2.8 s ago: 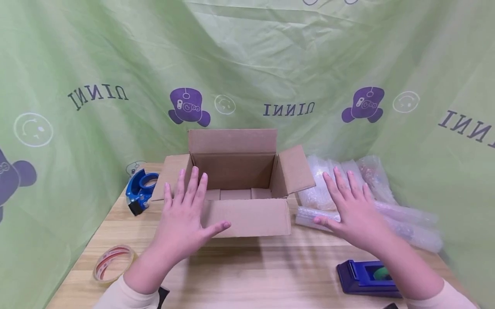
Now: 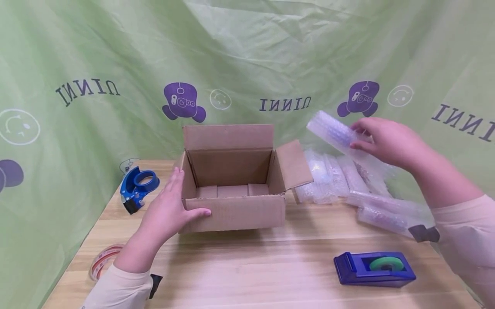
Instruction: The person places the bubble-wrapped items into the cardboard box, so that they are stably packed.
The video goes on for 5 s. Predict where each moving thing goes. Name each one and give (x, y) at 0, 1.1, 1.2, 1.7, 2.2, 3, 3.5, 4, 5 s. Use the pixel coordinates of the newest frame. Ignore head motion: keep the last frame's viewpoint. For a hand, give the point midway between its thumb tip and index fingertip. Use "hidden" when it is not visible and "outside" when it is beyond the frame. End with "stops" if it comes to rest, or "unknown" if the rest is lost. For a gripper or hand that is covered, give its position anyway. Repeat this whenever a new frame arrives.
bubble-wrapped blue item: (352, 144) (250, 124) (246, 125) (237, 147) (233, 166) (235, 186) stops
right hand: (352, 139) (252, 122) (248, 125) (236, 146) (234, 163) (238, 162) (267, 144) (323, 137) (385, 204)

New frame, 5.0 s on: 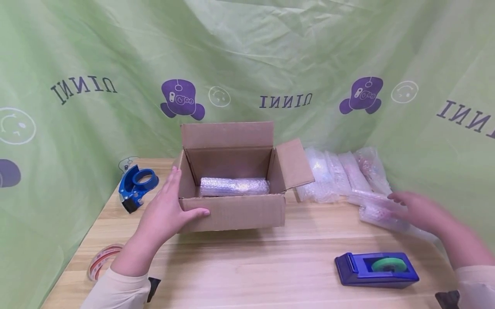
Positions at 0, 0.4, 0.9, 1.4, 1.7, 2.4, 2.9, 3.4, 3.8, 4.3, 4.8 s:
bubble-wrapped red-patterned item: (395, 222) (394, 221) (394, 220) (387, 189) (370, 175) (316, 157) (261, 160) (236, 179) (233, 186) (234, 193) (234, 193)
right hand: (388, 204) (385, 214) (391, 214) (385, 186) (367, 174) (315, 154) (262, 159) (233, 177) (231, 187) (237, 183) (284, 157)

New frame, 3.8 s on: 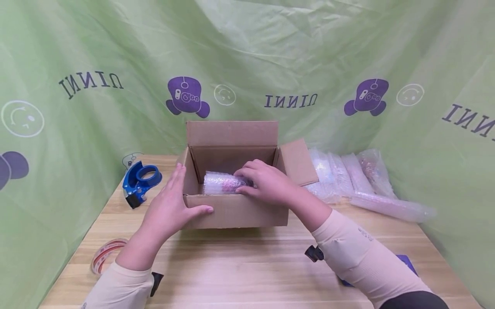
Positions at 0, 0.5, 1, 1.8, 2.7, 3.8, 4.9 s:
bubble-wrapped pink item: (392, 206) (392, 206) (392, 206) (392, 206) (394, 207) (370, 168) (274, 145)
right hand: (235, 186) (241, 181) (289, 157) (375, 175) (391, 203) (375, 163) (284, 139)

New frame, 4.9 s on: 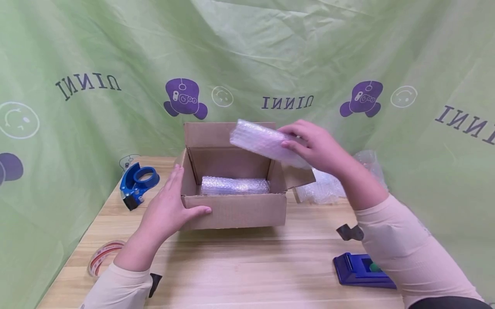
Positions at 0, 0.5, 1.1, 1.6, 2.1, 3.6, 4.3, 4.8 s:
bubble-wrapped pink item: (271, 144) (241, 166) (237, 180) stops
bubble-wrapped pale item: (306, 189) (306, 189) hidden hidden hidden (308, 189) (311, 179) (321, 167)
right hand: (281, 139) (247, 160) (241, 172) (244, 167) (249, 160) (308, 186) (316, 184) (332, 171)

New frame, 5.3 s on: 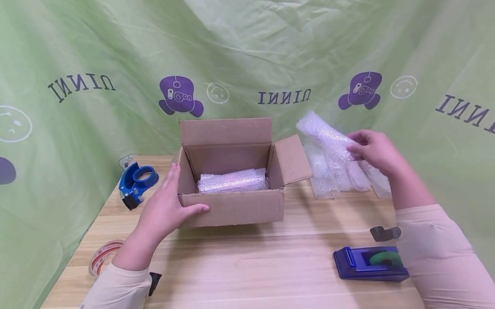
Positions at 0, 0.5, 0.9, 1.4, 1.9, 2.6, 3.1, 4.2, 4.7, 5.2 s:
bubble-wrapped pale item: (329, 138) (314, 120) (274, 130) (241, 169) (243, 182) (241, 184) stops
bubble-wrapped yellowish item: (320, 173) (320, 173) (320, 173) (320, 173) (320, 173) (320, 173) (320, 173) (320, 173) (316, 163) (319, 159)
right hand: (348, 144) (339, 129) (303, 135) (267, 162) (261, 177) (266, 177) (315, 132) (317, 165) stops

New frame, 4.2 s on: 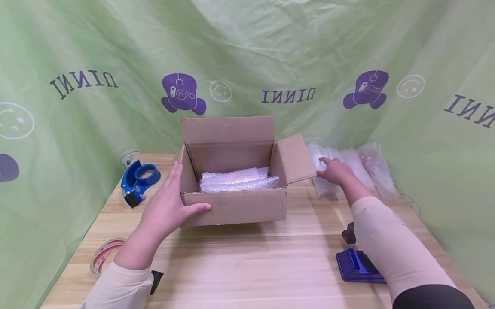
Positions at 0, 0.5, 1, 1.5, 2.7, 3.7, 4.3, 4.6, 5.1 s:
bubble-wrapped yellowish item: (322, 170) (322, 169) (322, 167) (323, 168) (327, 139) (255, 128) (237, 173) (236, 176) (236, 178)
right hand: (321, 165) (320, 169) (321, 169) (322, 168) (334, 138) (267, 130) (242, 170) (243, 176) (243, 181)

